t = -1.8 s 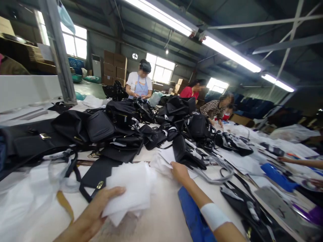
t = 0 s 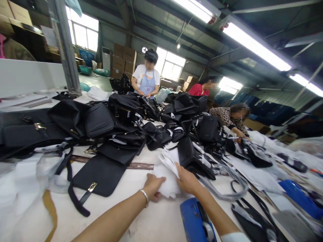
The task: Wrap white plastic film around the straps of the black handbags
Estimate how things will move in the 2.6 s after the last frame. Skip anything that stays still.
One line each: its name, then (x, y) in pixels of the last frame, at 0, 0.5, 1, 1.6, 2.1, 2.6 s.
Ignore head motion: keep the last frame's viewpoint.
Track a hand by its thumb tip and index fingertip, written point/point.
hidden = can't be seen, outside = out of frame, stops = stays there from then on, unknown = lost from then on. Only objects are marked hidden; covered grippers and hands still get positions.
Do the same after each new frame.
small stack of white wrapping sheets: (168, 182) (125, 214) hidden hidden hidden hidden
loose pile of white paper sheets: (170, 160) (166, 169) (150, 181) stops
black handbag with thin straps: (108, 161) (108, 161) (116, 157) (118, 153) (108, 168) (99, 171)
left hand: (164, 178)/(156, 179) (149, 195)/(144, 179) (90, 192)/(98, 179) (99, 172)/(104, 172) (43, 196)/(52, 203) (6, 204)/(21, 202)
right hand: (181, 180)/(176, 164) (175, 188)/(164, 175) (164, 186)/(147, 178) (121, 208)/(113, 194) (121, 195)/(117, 175) (121, 166)/(119, 163)

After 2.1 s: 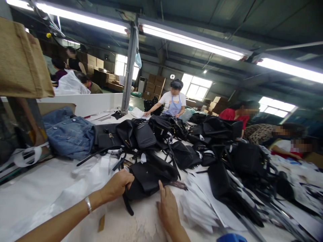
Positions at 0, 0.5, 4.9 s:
black handbag with thin straps: (149, 176) (144, 177) outside
left hand: (125, 183)/(129, 190) (114, 182)/(120, 183) outside
right hand: (164, 203)/(161, 183) (167, 176)/(165, 173) outside/(162, 235)

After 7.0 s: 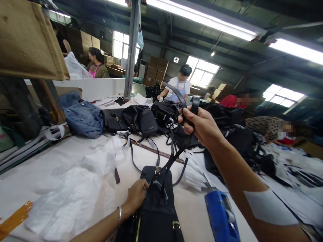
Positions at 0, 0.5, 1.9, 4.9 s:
black handbag with thin straps: (156, 216) (160, 212) (158, 207) (155, 199)
left hand: (142, 190)/(147, 189) (153, 168)/(153, 167) (119, 196)/(118, 200) (90, 179)/(101, 168)
right hand: (184, 110)/(184, 113) (197, 130)/(194, 130) outside/(139, 216) (147, 197)/(155, 206)

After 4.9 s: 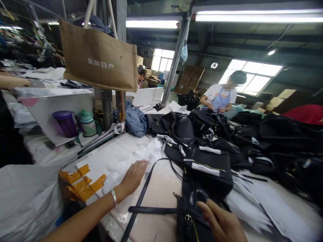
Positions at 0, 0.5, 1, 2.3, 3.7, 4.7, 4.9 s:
black handbag with thin straps: (199, 215) (204, 214) (204, 225) (204, 225) (204, 225) (196, 212) (194, 210)
white plastic film sleeve: (141, 165) (143, 164) (138, 197) (135, 200) (135, 207) (119, 207) (120, 203)
left hand: (144, 171)/(151, 164) (142, 167)/(141, 173) (146, 167)/(148, 161) (129, 195)/(130, 199) (136, 208)/(134, 208) (127, 191)/(123, 201) (127, 189)/(124, 200)
right hand: (203, 209)/(210, 223) (168, 182)/(168, 193) (137, 209)/(134, 206) (139, 206)/(141, 212) (140, 201)/(141, 214) (148, 212)/(149, 209) (150, 199)/(151, 207)

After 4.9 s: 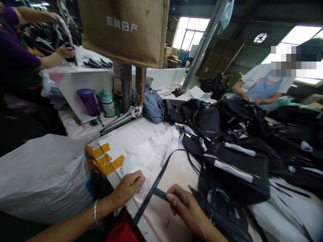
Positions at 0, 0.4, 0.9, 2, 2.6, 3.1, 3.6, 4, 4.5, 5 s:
black handbag with thin straps: (221, 218) (226, 222) (226, 224) outside outside outside (220, 227) (220, 229) (224, 241) (225, 230)
white plastic film sleeve: (138, 190) (148, 192) (157, 197) (192, 214) outside (240, 233) (186, 186) (190, 173) (191, 175) (191, 175)
left hand: (146, 177)/(142, 187) (151, 181)/(147, 190) (158, 193)/(158, 195) (184, 204)/(183, 210) outside (237, 228)/(246, 227) (146, 209)/(152, 199) (152, 206)/(149, 204) (164, 173)/(163, 164) (157, 164)/(155, 170)
right hand: (170, 194)/(170, 201) (168, 199)/(169, 205) (168, 201)/(167, 202) (201, 219)/(201, 225) outside (242, 236)/(231, 225) (200, 190)/(197, 190) (200, 182)/(196, 175) (172, 196)/(176, 201) (150, 196)/(150, 187)

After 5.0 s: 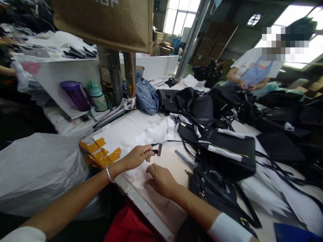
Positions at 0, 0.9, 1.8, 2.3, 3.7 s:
black handbag with thin straps: (217, 202) (224, 199) (218, 187) (214, 192) hidden
white plastic film sleeve: (146, 175) (177, 168) (168, 175) (162, 166) (166, 164)
left hand: (153, 152)/(152, 158) (175, 165)/(172, 171) (167, 186)/(166, 186) (160, 172)/(158, 174) (166, 166)/(162, 167)
right hand: (149, 182)/(148, 174) (182, 169)/(180, 161) (173, 180)/(174, 181) (227, 150)/(221, 149) unknown

